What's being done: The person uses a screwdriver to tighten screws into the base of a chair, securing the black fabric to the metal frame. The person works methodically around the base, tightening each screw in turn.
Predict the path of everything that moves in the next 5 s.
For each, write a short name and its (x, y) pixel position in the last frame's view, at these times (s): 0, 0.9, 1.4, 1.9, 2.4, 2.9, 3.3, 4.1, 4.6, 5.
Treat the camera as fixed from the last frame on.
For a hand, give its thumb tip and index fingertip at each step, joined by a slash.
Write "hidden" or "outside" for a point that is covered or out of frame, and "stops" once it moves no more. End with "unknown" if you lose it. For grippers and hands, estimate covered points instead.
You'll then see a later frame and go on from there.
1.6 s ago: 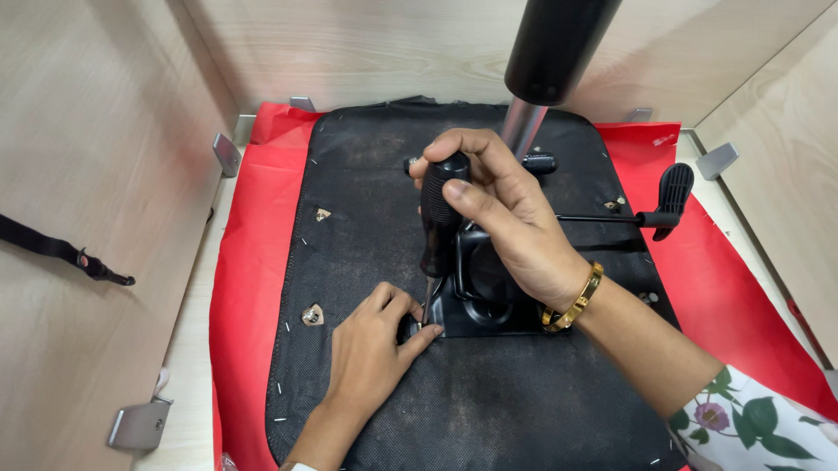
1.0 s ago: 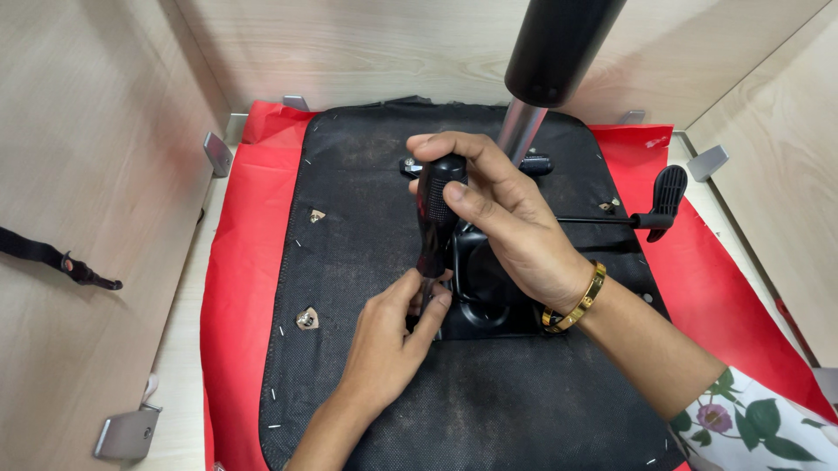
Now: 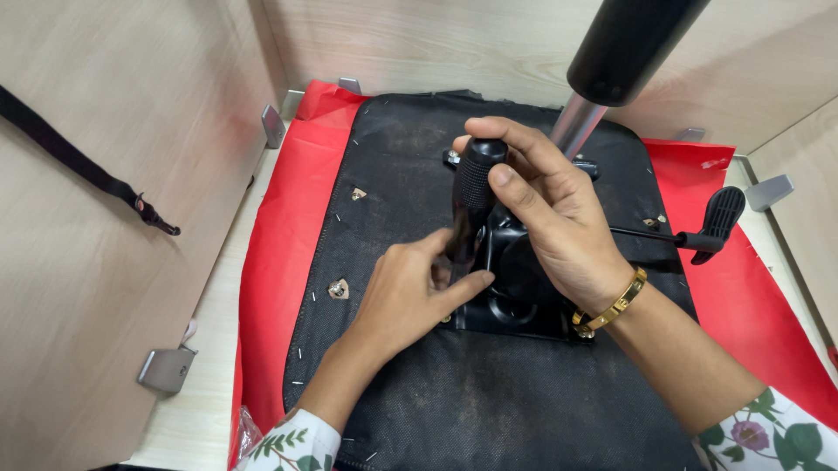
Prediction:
black-handled screwdriver: (471, 207) (473, 206) (468, 198) (456, 198) (466, 200) (460, 203) (457, 206) (464, 212) stops
left hand: (482, 283)/(459, 261) (504, 224)/(472, 163) (398, 228)/(408, 218) (456, 233)/(437, 203) (478, 243)/(455, 204) (475, 241)/(459, 194) (448, 232)/(452, 193) (473, 252)/(459, 213) (473, 253)/(451, 233) (469, 259)/(453, 253)
right hand: (494, 174)/(475, 125) (489, 171)/(478, 132) (473, 173)/(488, 126) (473, 181)/(468, 124) (463, 185)/(489, 133) (475, 178)/(495, 137) (488, 185)/(495, 131) (493, 198)/(482, 138) (444, 208)/(467, 140) (464, 207)/(455, 139)

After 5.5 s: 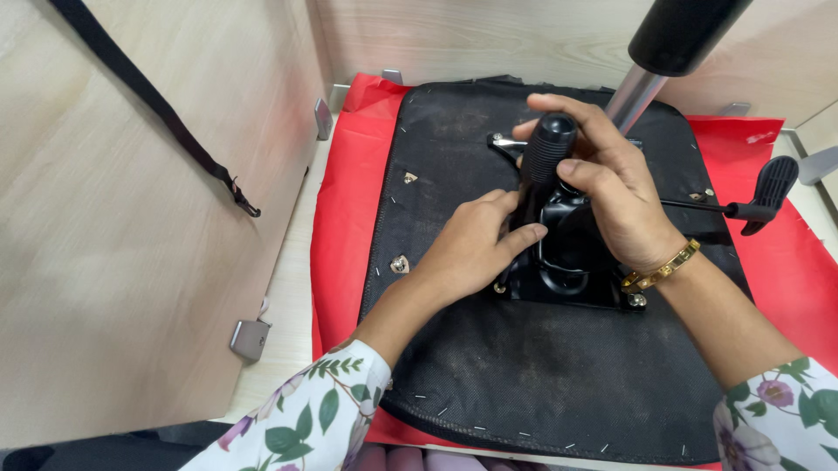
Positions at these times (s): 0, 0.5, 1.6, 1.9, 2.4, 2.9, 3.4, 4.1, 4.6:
left hand: (543, 231)/(523, 217) (553, 206)/(526, 196) (540, 221)/(524, 197) (552, 216)/(516, 215) (533, 221)/(522, 196) (531, 224)/(525, 194) (545, 228)/(532, 188) (556, 238)/(542, 216) (549, 243)/(532, 233)
right hand: (564, 173)/(541, 106) (531, 178)/(549, 109) (557, 155)/(543, 96) (538, 167)/(551, 107) (541, 169)/(543, 105) (565, 167)/(567, 115) (539, 169)/(557, 126) (546, 170)/(559, 106) (548, 173)/(571, 108)

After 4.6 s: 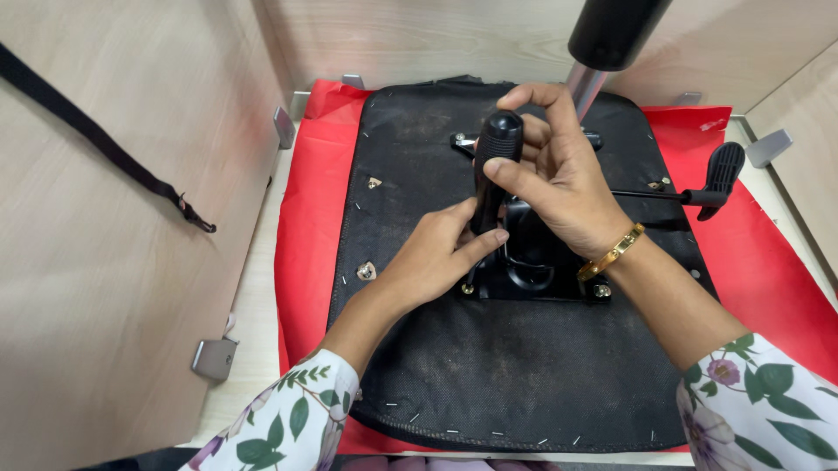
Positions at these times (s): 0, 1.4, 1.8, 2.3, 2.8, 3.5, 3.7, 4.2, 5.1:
left hand: (502, 236)/(488, 227) (517, 194)/(510, 216) (522, 198)/(509, 226) (514, 189)/(511, 218) (527, 196)/(517, 214) (526, 191)/(522, 217) (528, 195)/(519, 217) (528, 185)/(525, 207) (516, 202)/(507, 221)
right hand: (489, 168)/(505, 103) (468, 180)/(477, 120) (489, 169)/(472, 97) (473, 175)/(472, 120) (497, 149)/(478, 112) (481, 158)/(505, 112) (482, 154)/(507, 111) (513, 152)/(482, 96) (467, 175)/(474, 119)

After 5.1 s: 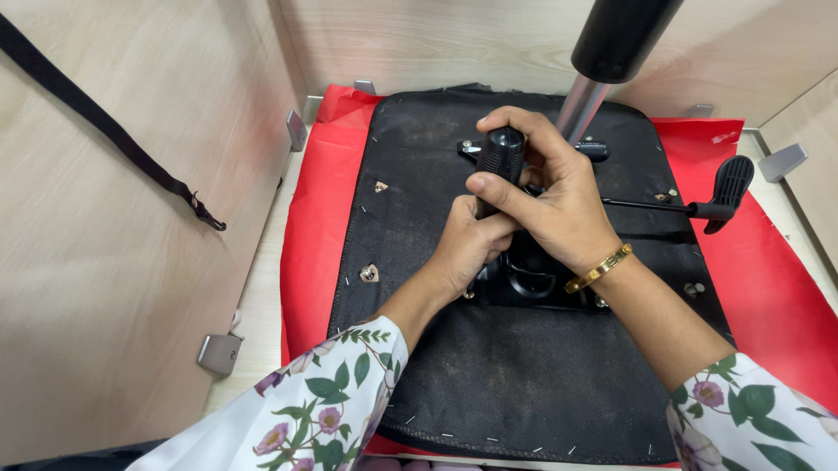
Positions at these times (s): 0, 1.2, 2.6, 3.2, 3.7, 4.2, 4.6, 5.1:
left hand: (520, 212)/(510, 230) (523, 199)/(518, 223) (527, 215)/(516, 216) (523, 206)/(525, 233) (499, 289)/(485, 263) (469, 298)/(465, 285) stops
right hand: (471, 185)/(481, 130) (479, 173)/(501, 122) (485, 169)/(494, 133) (478, 165)/(504, 134) (473, 189)/(499, 127) (476, 177)/(487, 124) (466, 185)/(488, 122) (463, 172)/(518, 128)

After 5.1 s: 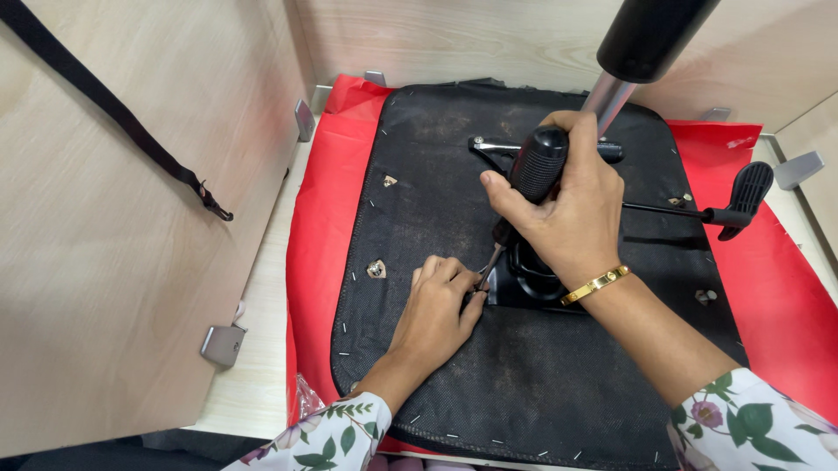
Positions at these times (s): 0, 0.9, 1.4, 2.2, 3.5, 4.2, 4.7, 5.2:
black-handled screwdriver: (526, 190) (504, 190) (510, 185) (509, 208) (506, 210) (520, 215) (541, 208) (527, 202)
right hand: (484, 172)/(543, 128) (496, 175)/(508, 109) (494, 171)/(518, 109) (517, 181)/(504, 160) (496, 212)/(505, 172) (496, 231)/(517, 171) (513, 215)/(559, 168) (509, 217)/(561, 168)

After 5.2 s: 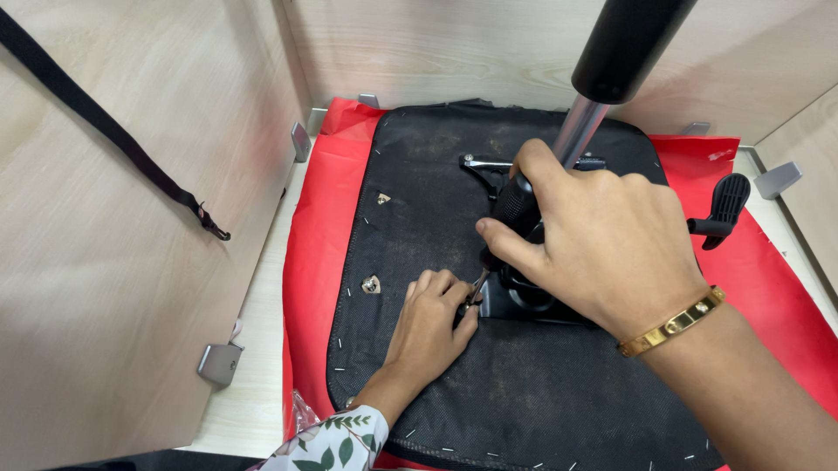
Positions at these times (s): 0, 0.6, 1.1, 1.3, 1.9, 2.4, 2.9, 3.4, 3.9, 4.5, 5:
black-handled screwdriver: (512, 217) (496, 223) (494, 217) (491, 215) (502, 223) (511, 218) (509, 216) (513, 218) (515, 220) (539, 229) (516, 229)
left hand: (474, 311)/(472, 297) (472, 307)/(471, 295) (471, 307)/(469, 300) (470, 305)/(469, 298) (524, 244)/(501, 205) (531, 217)/(528, 228) (533, 245)/(523, 247) (554, 234)/(532, 222) (559, 234)/(550, 236) (573, 265)/(564, 263) (545, 254)/(534, 275)
right hand: (495, 232)/(542, 183) (474, 232)/(501, 189) (467, 226)/(502, 181) (466, 225)/(506, 180) (477, 221)/(515, 184) (473, 231)/(531, 186) (477, 230)/(537, 195) (500, 230)/(519, 188) (493, 238)/(520, 196) (502, 234)/(551, 200) (484, 234)/(554, 216)

